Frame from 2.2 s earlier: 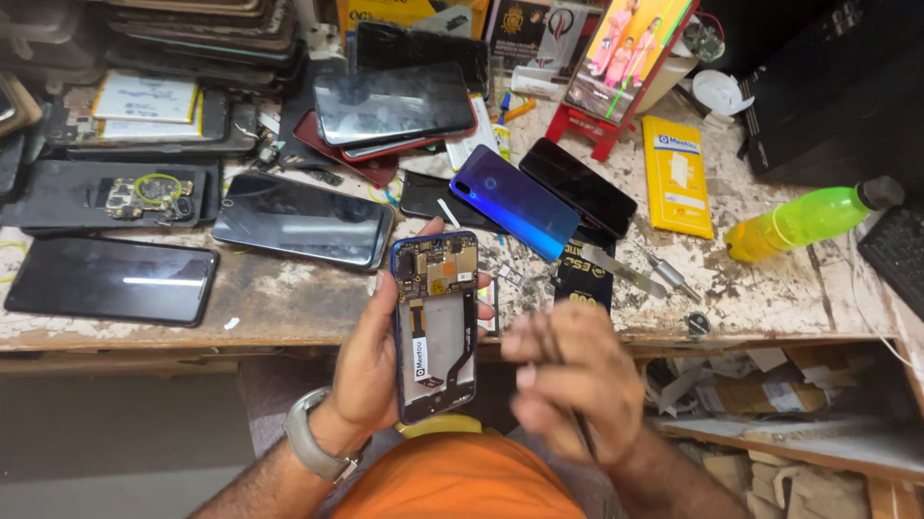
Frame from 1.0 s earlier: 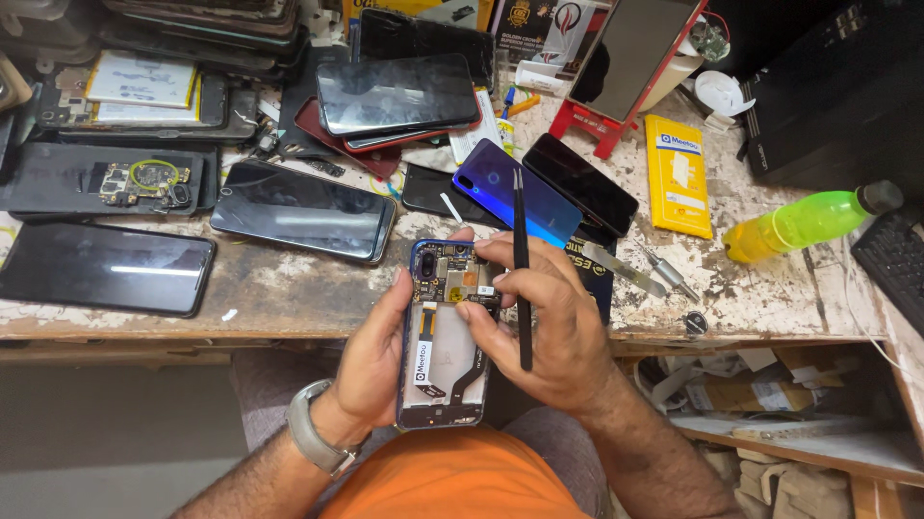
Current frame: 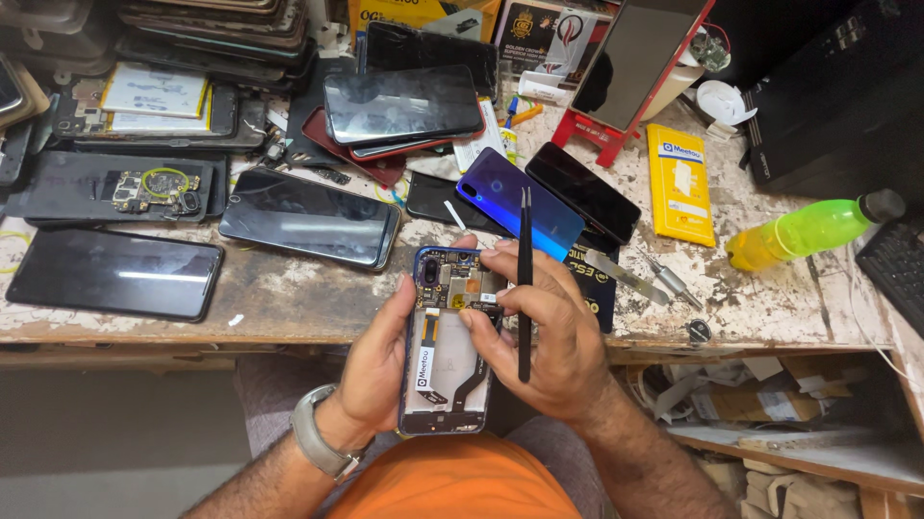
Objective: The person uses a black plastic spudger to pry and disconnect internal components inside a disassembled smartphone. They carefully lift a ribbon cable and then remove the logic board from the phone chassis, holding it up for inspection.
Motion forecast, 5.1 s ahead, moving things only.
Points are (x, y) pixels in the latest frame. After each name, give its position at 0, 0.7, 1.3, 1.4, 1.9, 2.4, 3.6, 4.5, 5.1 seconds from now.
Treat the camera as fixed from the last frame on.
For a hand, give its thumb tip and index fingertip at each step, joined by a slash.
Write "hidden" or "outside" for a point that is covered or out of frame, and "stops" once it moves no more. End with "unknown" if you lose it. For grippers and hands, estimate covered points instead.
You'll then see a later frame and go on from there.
opened blue smartphone chassis: (446, 342) (451, 337) (450, 318) (450, 316) (451, 316) (458, 319) (451, 318) (455, 324) (458, 333)
black tweezers: (524, 285) (574, 276) (542, 298) (543, 293) (555, 271) (549, 279) (559, 334) (560, 328) (570, 349)
phone logic board: (456, 283) (460, 279) (450, 264) (449, 262) (450, 263) (460, 269) (450, 269) (455, 274) (459, 278)
left hand: (407, 275)/(475, 247) (401, 268)/(471, 241) (398, 262)/(457, 224) (398, 262)/(453, 224) (393, 260)/(457, 226) (478, 310)/(476, 270) (479, 315)/(464, 267) (484, 323)/(468, 270) (483, 333)/(471, 278)
right hand: (467, 313)/(507, 289) (537, 296)/(566, 271) (516, 326)/(532, 278) (518, 320)/(535, 273) (531, 287)/(544, 268) (509, 305)/(535, 280) (540, 331)/(539, 311) (545, 325)/(544, 316) (544, 347)/(544, 334)

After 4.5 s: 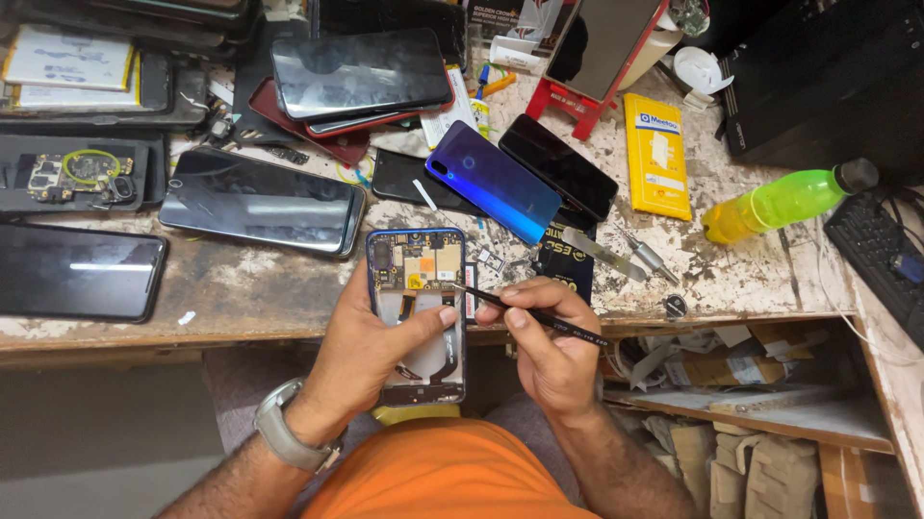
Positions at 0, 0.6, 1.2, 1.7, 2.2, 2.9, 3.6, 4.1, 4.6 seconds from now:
opened blue smartphone chassis: (417, 316) (421, 325) (413, 320) (411, 325) (408, 334) stops
black tweezers: (530, 314) (541, 338) (527, 325) (555, 315) (561, 279) (541, 287) (533, 276) (518, 262) (520, 222)
phone logic board: (416, 261) (420, 266) (412, 265) (417, 278) (418, 284) (420, 288) stops
left hand: (448, 314)/(430, 256) (448, 325)/(433, 265) (433, 302)/(426, 266) (436, 311)/(425, 272) (428, 318)/(422, 283) (430, 320)/(422, 281) (433, 327)/(428, 288) stops
right hand: (514, 311)/(513, 302) (513, 337)/(513, 324) (507, 325)/(505, 313) (520, 319)/(527, 300) (511, 285)/(527, 270) (489, 279)/(492, 272) (479, 282)/(501, 262) (477, 275)/(498, 251) (479, 255)/(494, 228)

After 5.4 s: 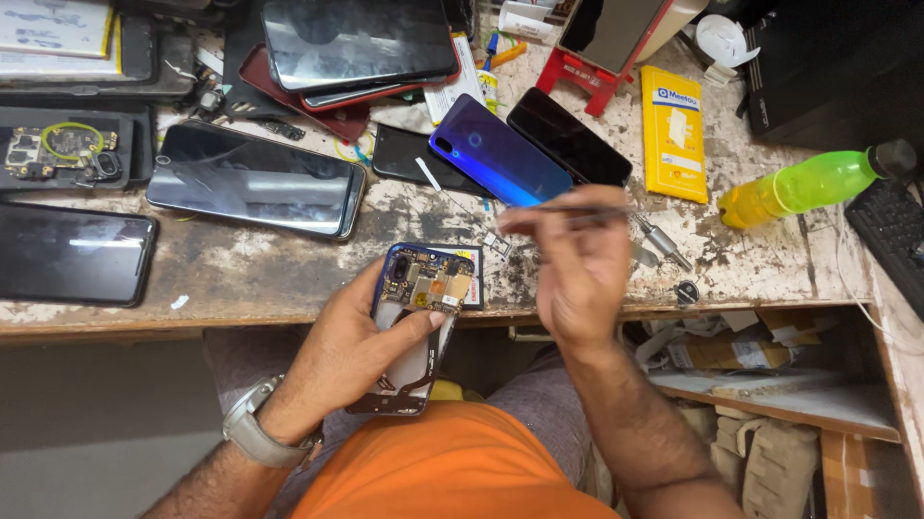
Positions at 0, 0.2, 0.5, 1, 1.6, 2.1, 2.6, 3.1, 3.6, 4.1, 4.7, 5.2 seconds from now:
opened blue smartphone chassis: (410, 330) (409, 323) (415, 316) (406, 319) (409, 313) (404, 309) (407, 304) (408, 304) (385, 299) (383, 304) (385, 298) (377, 299)
black tweezers: (570, 212) (596, 306) (523, 293) (475, 285) (482, 286) (535, 235) (539, 226) (584, 233) (582, 221) (576, 226) (577, 229) (573, 238)
phone logic board: (429, 281) (424, 270) (429, 260) (424, 266) (430, 271) (468, 227) (497, 213) (558, 184) (563, 210) (552, 214) (548, 211) (536, 208)
left hand: (438, 319)/(433, 277) (433, 308)/(426, 263) (427, 303)/(422, 247) (424, 307)/(419, 256) (415, 307)/(412, 244) (417, 283)/(415, 228) (418, 279)/(390, 200) (415, 280)/(386, 201) (395, 274)/(361, 200) (393, 278)/(355, 202) (398, 275)/(351, 193) (350, 308)/(347, 216)
right hand: (554, 220)/(568, 204) (577, 292)/(549, 233) (467, 293)/(484, 259) (440, 299)/(457, 249) (442, 309)/(460, 248) (475, 260)/(497, 193) (495, 251)/(512, 182) (547, 212)/(580, 154) (583, 246)/(562, 181) (575, 251)/(554, 185) (567, 247)/(546, 174) (556, 243)/(540, 174)

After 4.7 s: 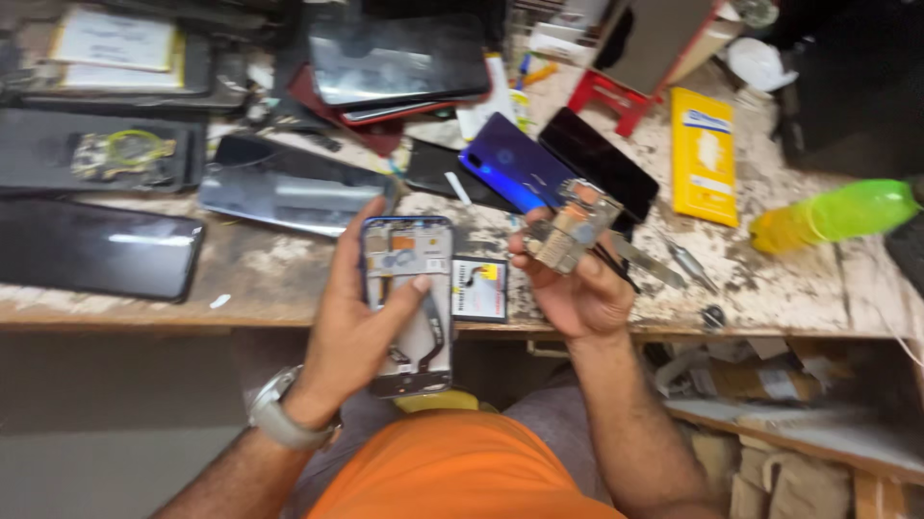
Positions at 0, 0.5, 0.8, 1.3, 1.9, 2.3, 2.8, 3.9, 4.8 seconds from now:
opened blue smartphone chassis: (409, 304) (401, 304) (364, 282) (365, 275) (390, 299) (381, 292) (359, 270) (388, 293) (397, 324)
black tweezers: (601, 248) (596, 256) (598, 250) (584, 250) (586, 256) (583, 243) (606, 250) (597, 250) (510, 258)
phone logic board: (572, 228) (560, 224) (561, 214) (549, 211) (538, 220) (533, 209) (550, 223) (536, 220) (427, 263)
left hand: (422, 282)/(382, 201) (375, 311)/(377, 223) (335, 302)/(339, 217) (338, 282)/(348, 218) (369, 333)/(372, 224) (350, 332)/(363, 231) (372, 320)/(331, 202) (391, 284)/(403, 267) (400, 317)/(416, 308)
right hand: (590, 264)/(572, 192) (579, 260)/(566, 192) (587, 247)/(564, 196) (531, 246)/(571, 204) (537, 257)/(560, 205) (540, 248)/(563, 196) (552, 255)/(592, 202) (540, 250)/(574, 198) (458, 263)/(474, 235)

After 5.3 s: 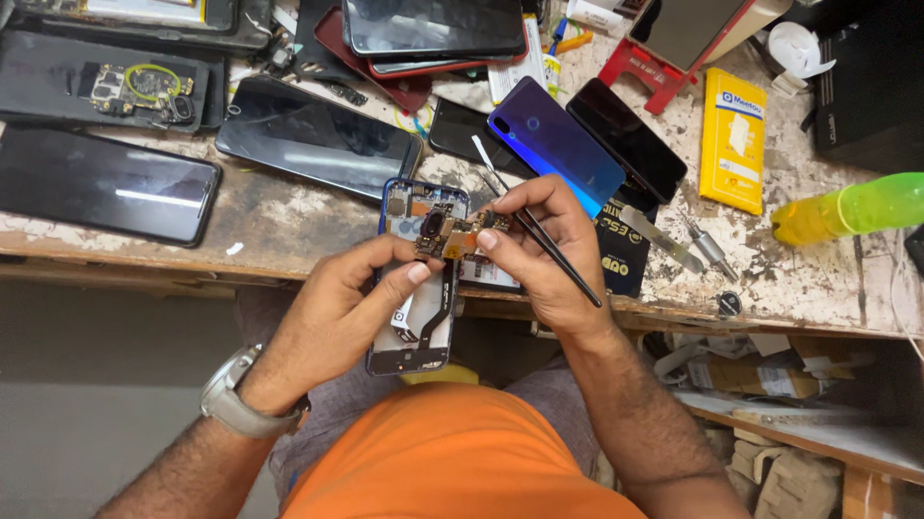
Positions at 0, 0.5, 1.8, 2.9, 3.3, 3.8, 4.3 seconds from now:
opened blue smartphone chassis: (417, 277) (410, 274) (399, 268) (384, 259) (383, 260) (381, 255) (392, 267)
black tweezers: (537, 226) (544, 270) (519, 241) (523, 260) (512, 249) (499, 273) (503, 342)
phone logic board: (462, 235) (462, 242) (446, 234) (438, 233) (435, 234) (422, 240) (426, 253)
left hand: (421, 270)/(434, 269) (417, 264)/(418, 264) (406, 261)/(412, 265) (395, 255)/(398, 252) (391, 252)/(395, 243) (383, 249)/(388, 229) (389, 255)/(399, 241)
right hand: (486, 236)/(506, 208) (485, 251)/(508, 226) (470, 241)/(494, 217) (468, 245)/(492, 222) (466, 251)/(488, 229) (452, 262)/(474, 241) (453, 284)/(476, 259)

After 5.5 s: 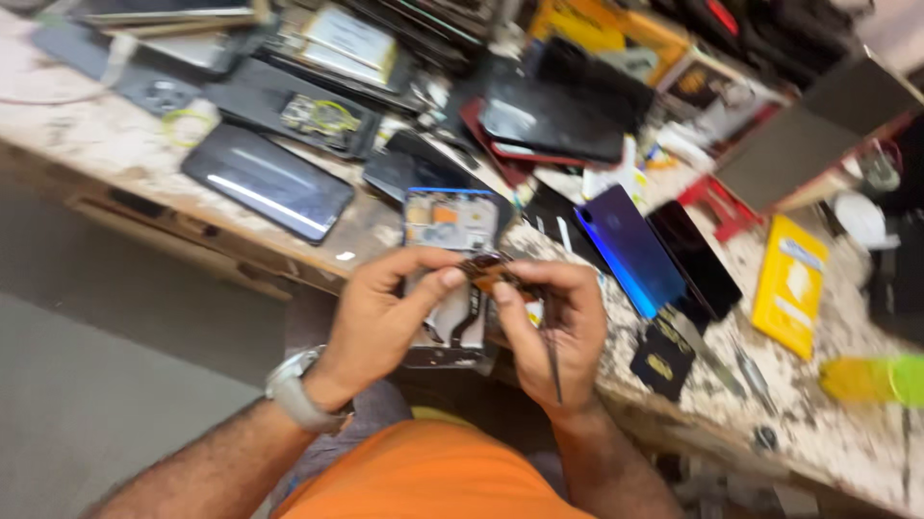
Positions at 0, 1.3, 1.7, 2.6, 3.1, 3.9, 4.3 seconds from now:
opened blue smartphone chassis: (449, 277) (406, 268) (406, 267) (405, 270) stops
black tweezers: (553, 346) (513, 304) (526, 306) (515, 308) (514, 317) (510, 316) (505, 319)
phone logic board: (491, 271) (454, 259) (460, 256) (454, 261) (452, 268) (449, 267) (442, 269)
left hand: (452, 282)/(460, 270) (419, 267)/(423, 254) (417, 266)/(421, 252) (414, 268)/(417, 256) (413, 273)/(411, 262) stops
right hand: (503, 293)/(529, 271) (474, 275)/(494, 256) (473, 273)/(493, 250) (468, 278)/(487, 257) (463, 289)/(481, 265) stops

